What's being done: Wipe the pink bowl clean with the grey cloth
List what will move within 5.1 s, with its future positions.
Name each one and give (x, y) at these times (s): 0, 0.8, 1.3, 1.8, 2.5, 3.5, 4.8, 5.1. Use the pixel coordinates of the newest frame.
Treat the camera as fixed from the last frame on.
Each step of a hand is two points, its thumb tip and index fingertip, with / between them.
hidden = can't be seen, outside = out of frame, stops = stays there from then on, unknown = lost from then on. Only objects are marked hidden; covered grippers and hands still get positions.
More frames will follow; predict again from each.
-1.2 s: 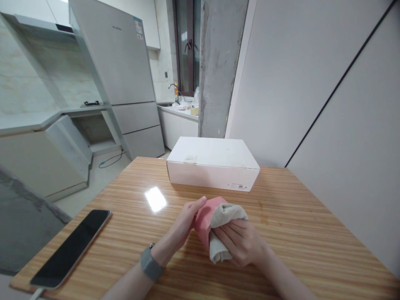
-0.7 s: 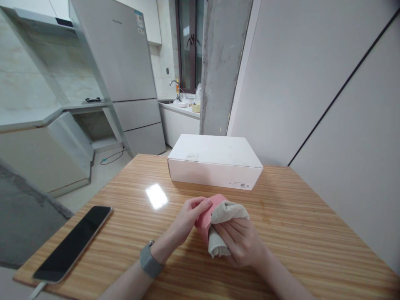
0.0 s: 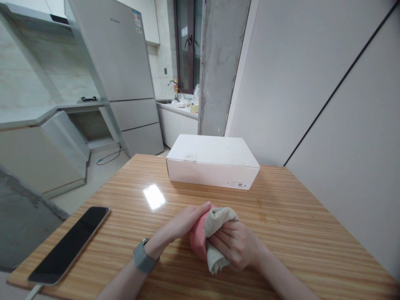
pink bowl: (199, 234) (207, 217) (209, 211) (199, 234) (207, 218) (205, 204) (212, 206) (217, 217)
grey cloth: (217, 233) (225, 221) (226, 213) (218, 233) (224, 225) (226, 205) (234, 199) (234, 196)
left hand: (211, 203)/(223, 215) (206, 196)/(219, 205) (208, 198)/(211, 204) (212, 201)/(224, 212) (210, 201)/(214, 206) (211, 201)/(204, 203) (202, 196)/(210, 195) (204, 195)/(219, 203)
right hand: (216, 248)/(206, 240) (223, 243)/(211, 225) (221, 235)/(211, 217) (219, 251)/(204, 237) (223, 244)/(211, 228) (222, 229)/(212, 207) (233, 196)/(222, 192) (238, 194)/(227, 192)

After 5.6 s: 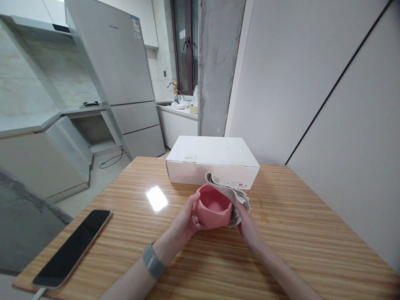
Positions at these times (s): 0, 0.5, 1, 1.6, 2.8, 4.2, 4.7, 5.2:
pink bowl: (214, 208) (222, 221) (213, 206) (220, 218) (221, 214) (214, 206) (218, 223) (219, 209)
left hand: (201, 194)/(210, 195) (206, 199)/(218, 214) (204, 199)/(209, 197) (206, 201)/(214, 205) (207, 201)/(214, 210) (202, 195)/(211, 192) (206, 200)/(216, 207) (206, 199)/(206, 199)

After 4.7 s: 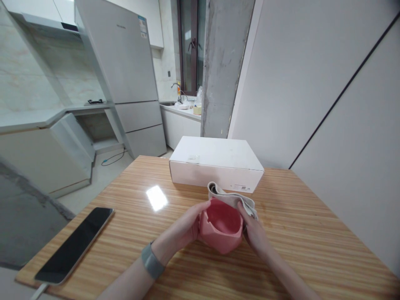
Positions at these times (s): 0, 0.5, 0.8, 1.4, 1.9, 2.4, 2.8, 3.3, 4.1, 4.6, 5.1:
pink bowl: (221, 226) (222, 212) (225, 225) (216, 201) (222, 223) (217, 207) (222, 224) (218, 209) (218, 207) (218, 204) (217, 210)
left hand: (210, 202)/(219, 210) (209, 201)/(209, 202) (211, 205)/(218, 217) (207, 200)/(203, 198) (210, 204)/(217, 204) (208, 199)/(213, 195) (210, 202)/(219, 203) (206, 198)/(215, 192) (207, 202)/(215, 198) (204, 197)/(212, 193) (209, 204)/(207, 190)
right hand: (237, 201)/(228, 200) (237, 205)/(229, 195) (240, 198)/(232, 197) (238, 202)/(232, 189) (235, 202)/(226, 201) (239, 202)/(229, 193) (239, 200)/(230, 198) (237, 204)/(234, 198) (241, 197)/(231, 193) (244, 198)/(239, 192) (240, 197)/(225, 192)

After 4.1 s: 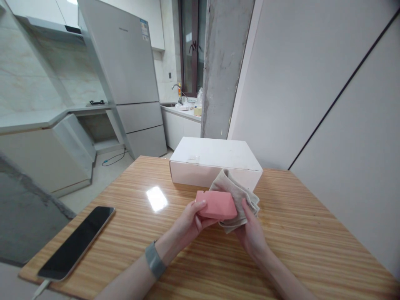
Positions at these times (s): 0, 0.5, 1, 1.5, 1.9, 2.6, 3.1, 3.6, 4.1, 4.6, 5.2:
pink bowl: (217, 206) (217, 204) (216, 209) (214, 205) (217, 206) (211, 204) (219, 213) (213, 206) (221, 213) (212, 205) (218, 207)
left hand: (206, 202)/(214, 198) (203, 196)/(212, 193) (208, 203)/(206, 189) (200, 194)/(199, 186) (208, 202)/(204, 186) (198, 192)/(199, 186) (212, 212)/(207, 190) (202, 197)/(198, 187) (213, 213)/(212, 191) (203, 196)/(206, 192) (204, 199)/(210, 191)
right hand: (240, 196)/(230, 193) (242, 198)/(238, 192) (238, 196)/(224, 192) (237, 198)/(228, 193) (239, 195)/(225, 192) (234, 201)/(225, 196) (237, 196)/(223, 194) (239, 203)/(233, 195) (240, 196)/(222, 196) (239, 203)/(236, 197) (241, 199)/(231, 195)

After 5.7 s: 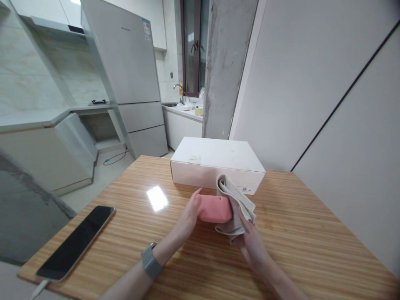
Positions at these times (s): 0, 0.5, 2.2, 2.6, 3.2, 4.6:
pink bowl: (215, 209) (221, 213) (217, 210) (223, 210) (220, 212) (221, 203)
grey cloth: (238, 207) (245, 203) hidden hidden (242, 200) (247, 202)
left hand: (200, 193)/(203, 188) (210, 210)/(211, 188) (219, 216)/(208, 190) (206, 201)/(209, 187) (208, 206)/(214, 196) (206, 199)/(206, 187)
right hand: (237, 206)/(233, 200) (247, 199)/(230, 195) unknown

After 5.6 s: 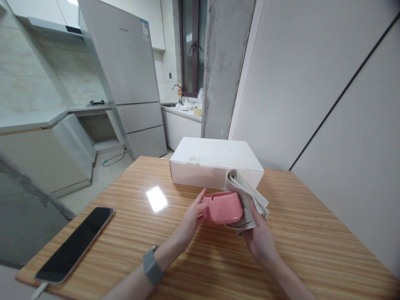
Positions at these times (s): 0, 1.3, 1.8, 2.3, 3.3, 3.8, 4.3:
pink bowl: (223, 208) (226, 212) (221, 214) (220, 210) (220, 213) (218, 219) (211, 207)
grey cloth: (248, 201) hidden (241, 203) hidden hidden (243, 202) (237, 206)
left hand: (208, 201)/(205, 189) (212, 207)/(208, 187) (210, 208)/(207, 187) (209, 203)/(206, 186) (209, 205)/(216, 201) (205, 198)/(224, 210) (198, 195)/(220, 202)

